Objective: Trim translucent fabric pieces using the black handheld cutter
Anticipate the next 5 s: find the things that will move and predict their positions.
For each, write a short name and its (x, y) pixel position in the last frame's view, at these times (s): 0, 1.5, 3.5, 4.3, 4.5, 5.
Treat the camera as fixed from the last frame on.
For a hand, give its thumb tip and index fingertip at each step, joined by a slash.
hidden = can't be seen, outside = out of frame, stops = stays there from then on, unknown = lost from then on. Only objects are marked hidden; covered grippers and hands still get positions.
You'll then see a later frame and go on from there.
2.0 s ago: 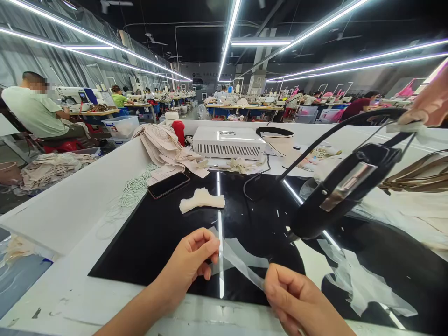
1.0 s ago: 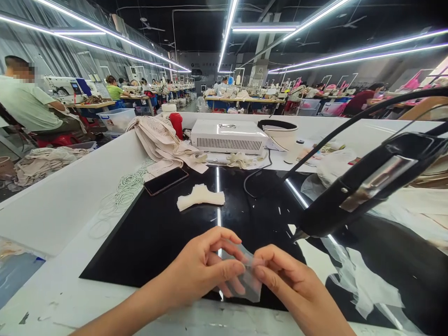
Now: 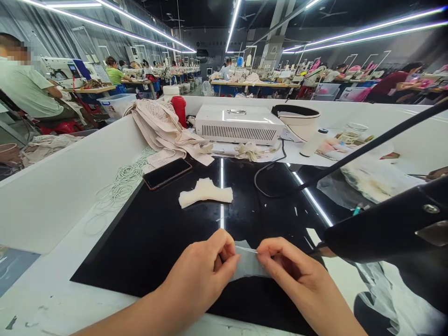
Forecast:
translucent fabric piece: (246, 260) (240, 260) (257, 272) stops
black handheld cutter: (399, 224) (399, 224) hidden (365, 199) (363, 198) (346, 199)
left hand: (238, 257)/(229, 264) (227, 253)/(230, 265) (270, 303)/(249, 276) (271, 313)/(253, 276) (271, 309)/(253, 276) (274, 306)/(252, 277)
right hand: (257, 252)/(257, 263) (261, 257)/(245, 253) unknown

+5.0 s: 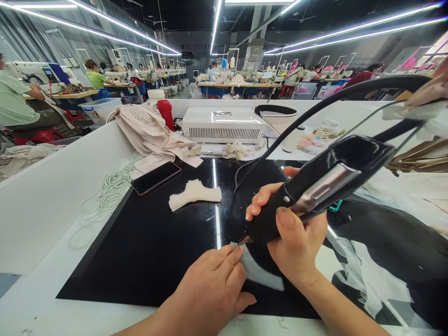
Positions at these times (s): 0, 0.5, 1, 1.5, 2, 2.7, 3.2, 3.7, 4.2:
translucent fabric piece: (250, 267) (249, 266) (249, 264) (246, 266) (234, 247) (229, 248) (227, 247) (228, 247) (243, 261)
black handheld cutter: (318, 189) (306, 187) (373, 200) (412, 227) (404, 224) (403, 225) (402, 226) (422, 232) (409, 228)
left hand: (264, 296)/(244, 271) (263, 296)/(244, 270) (263, 308)/(249, 266) (252, 299)/(244, 267) (274, 283)/(268, 272) (268, 280)/(265, 282) (264, 280)/(262, 284) (264, 282)/(262, 286) (246, 285)/(248, 275)
right hand: (275, 203)/(285, 174) (266, 202)/(275, 171) (326, 218)/(326, 184) (368, 257)/(365, 207) (373, 259)/(366, 206) (365, 259)/(357, 207) (366, 261)/(359, 207) (374, 265)/(366, 212) (375, 261)/(364, 210)

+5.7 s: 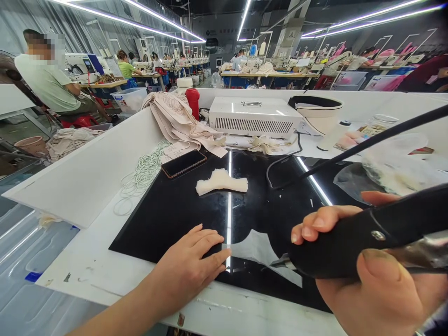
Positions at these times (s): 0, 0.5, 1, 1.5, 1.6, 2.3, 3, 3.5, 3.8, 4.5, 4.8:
translucent fabric piece: (258, 249) (254, 249) (247, 251) (247, 257) (247, 257) (258, 260) (260, 262) (257, 263) (257, 267) (252, 257) (248, 242)
black handheld cutter: (385, 238) (360, 211) (308, 193) (314, 202) (311, 201) (386, 183) (387, 199) (374, 202) (378, 221) (396, 222) (442, 211)
left hand: (224, 261)/(230, 254) (226, 262)/(231, 254) (228, 263)/(233, 253) (217, 246)/(222, 251) (218, 246)/(223, 251) (236, 262)/(237, 265) (248, 298)/(263, 248) (246, 308)/(263, 249) (246, 306)/(266, 248) (245, 292)/(259, 254) (230, 239)/(230, 242)
right hand: (345, 239)/(365, 199) (328, 217)/(336, 181) (265, 207)/(278, 177) (275, 216)/(286, 181) (271, 217)/(282, 183) (318, 198)/(333, 176) (319, 217)/(332, 185) (311, 216)/(322, 189) (322, 236)/(324, 199) (332, 240)/(328, 198) (376, 215)/(377, 186)

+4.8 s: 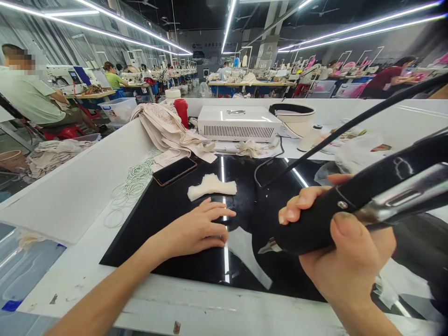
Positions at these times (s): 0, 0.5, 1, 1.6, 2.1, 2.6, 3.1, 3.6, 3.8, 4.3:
translucent fabric piece: (240, 244) (237, 234) (238, 236) (239, 237) (239, 236) (239, 235) (241, 234) (251, 258) (253, 260) (254, 261)
black handheld cutter: (371, 198) (347, 178) (328, 181) (333, 192) (347, 208) (362, 205) (354, 208) (397, 198) (384, 203) (382, 215)
left hand: (223, 242)/(223, 245) (249, 274)/(251, 232) (249, 280)/(249, 232) (248, 277)/(251, 232) (247, 276)/(248, 231) (247, 273)/(248, 228) (244, 266)/(247, 231) (248, 260)/(255, 262) (250, 273)/(258, 260) (249, 286)/(263, 262)
right hand: (327, 205)/(331, 181) (291, 189)/(301, 177) (279, 192)/(295, 176) (283, 204)/(295, 184) (295, 222)/(302, 195) (306, 220)/(313, 191) (298, 219)/(307, 193) (334, 201)/(354, 185) (321, 212)/(330, 189) (318, 231)/(323, 199)

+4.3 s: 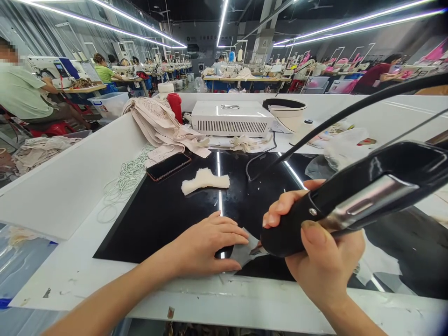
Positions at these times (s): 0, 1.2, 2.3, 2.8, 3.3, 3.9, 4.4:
translucent fabric piece: (245, 250) (245, 238) (242, 241) (246, 242) (240, 243) (244, 240) (245, 239)
black handheld cutter: (354, 198) (348, 192) (341, 210) (395, 186) (368, 190) (373, 190) (387, 188)
right hand: (298, 216)/(305, 188) (296, 206)/(306, 181) (281, 229)/(288, 198) (332, 191)/(344, 175) (308, 197)/(320, 183) (318, 194)/(330, 181) (331, 189)/(343, 177)

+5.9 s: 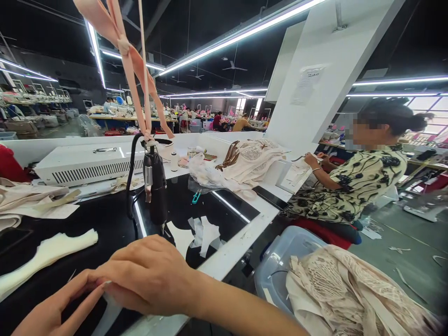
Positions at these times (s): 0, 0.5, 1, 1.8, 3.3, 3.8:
translucent fabric piece: (110, 311) (91, 320) (83, 313) (64, 251) (62, 255) (62, 255)
right hand: (99, 286)/(91, 272) (72, 311)/(95, 292) (89, 291)/(89, 292) (73, 238)/(76, 241) unknown

